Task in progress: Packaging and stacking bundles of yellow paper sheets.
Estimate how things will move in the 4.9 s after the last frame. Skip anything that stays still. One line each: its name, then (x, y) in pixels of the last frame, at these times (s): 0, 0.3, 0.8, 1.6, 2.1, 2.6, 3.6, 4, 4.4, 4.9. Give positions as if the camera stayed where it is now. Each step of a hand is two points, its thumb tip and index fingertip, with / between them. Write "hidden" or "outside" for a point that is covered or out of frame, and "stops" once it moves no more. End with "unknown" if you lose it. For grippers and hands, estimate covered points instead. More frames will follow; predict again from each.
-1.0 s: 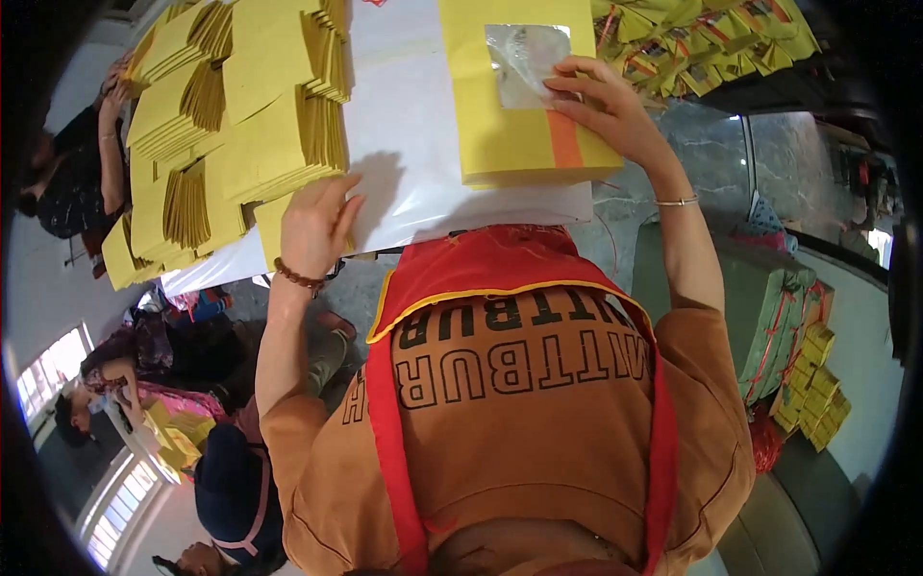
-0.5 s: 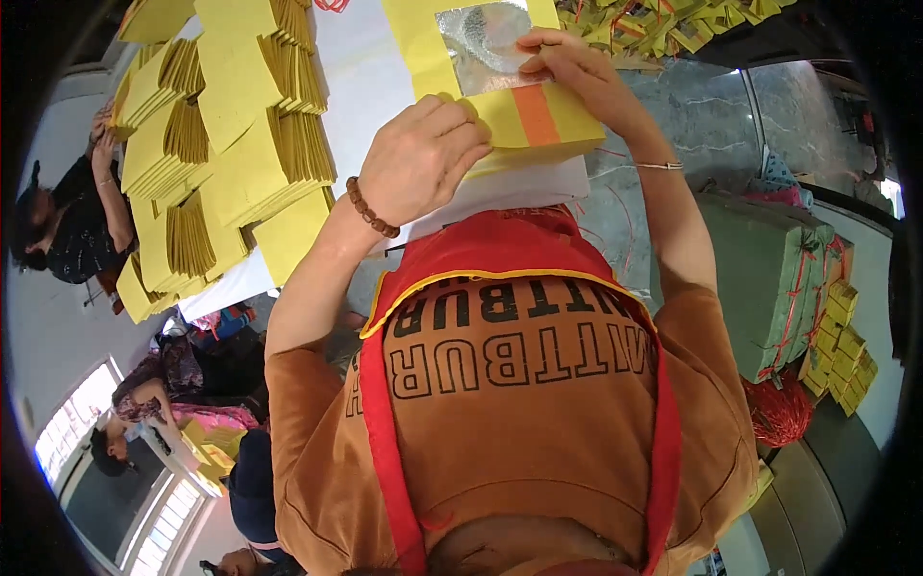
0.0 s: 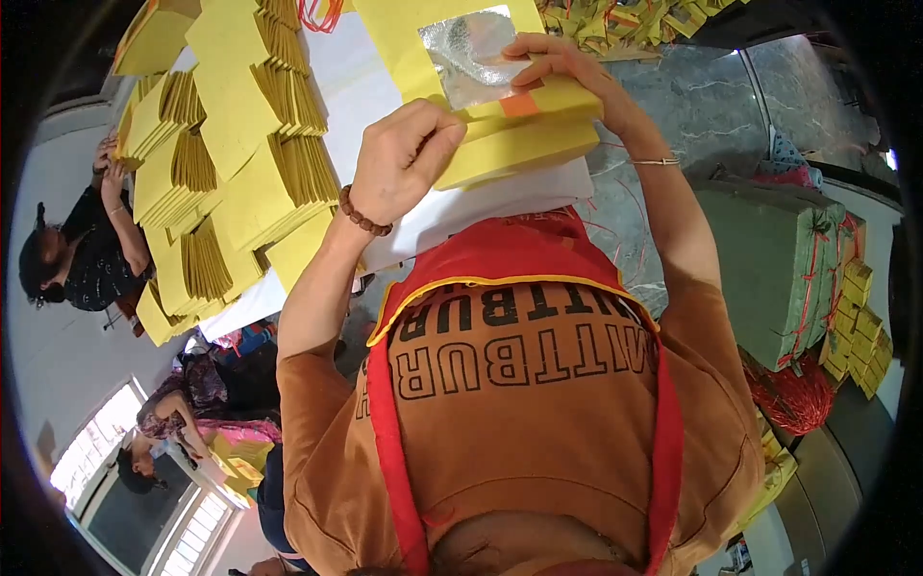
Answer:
sheaf of yellow paper sheets with silver foil square: (473, 60) (478, 59) (474, 57) (476, 59) (476, 58) (474, 54) (496, 120) (488, 77) (493, 81) (499, 117)
left hand: (456, 133)/(451, 132) (449, 124)/(445, 128) (440, 113)/(443, 127) (461, 162)/(482, 138) (475, 163)/(476, 131) (460, 156)/(450, 113) (462, 184)/(478, 148) (441, 100)/(445, 102) (445, 105)/(440, 104) (452, 173)/(451, 164)
right hand: (564, 49)/(520, 79) (593, 31)/(528, 65) (572, 59)/(522, 48) (558, 130)/(514, 66) (561, 121)/(516, 59) (542, 99)/(522, 77) (567, 172)/(528, 144) (549, 111)/(535, 65) (550, 120)/(535, 55) (556, 164)/(514, 126)

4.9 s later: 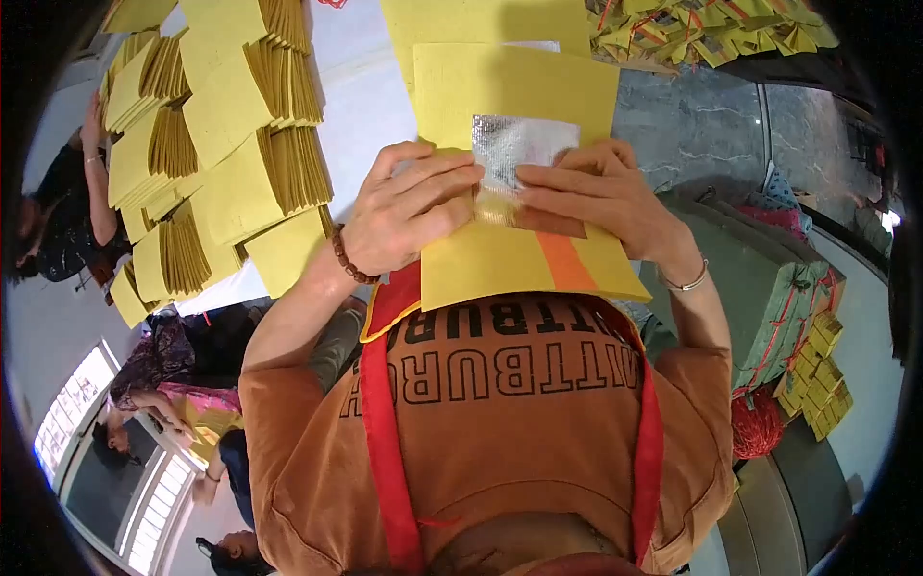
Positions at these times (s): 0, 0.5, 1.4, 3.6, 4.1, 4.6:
sheaf of yellow paper sheets with silver foil square: (522, 167) (524, 142) (514, 123) stops
left hand: (461, 216)/(462, 208) (474, 183)/(473, 154) (440, 149)/(398, 86) (496, 167)/(535, 106) (518, 194)/(536, 88) (510, 188)/(530, 111)
right hand: (569, 224)/(536, 181) (570, 204)/(550, 168) (587, 155)/(582, 114) (507, 259)/(500, 180) (548, 168)/(547, 101) (539, 148)/(553, 74)

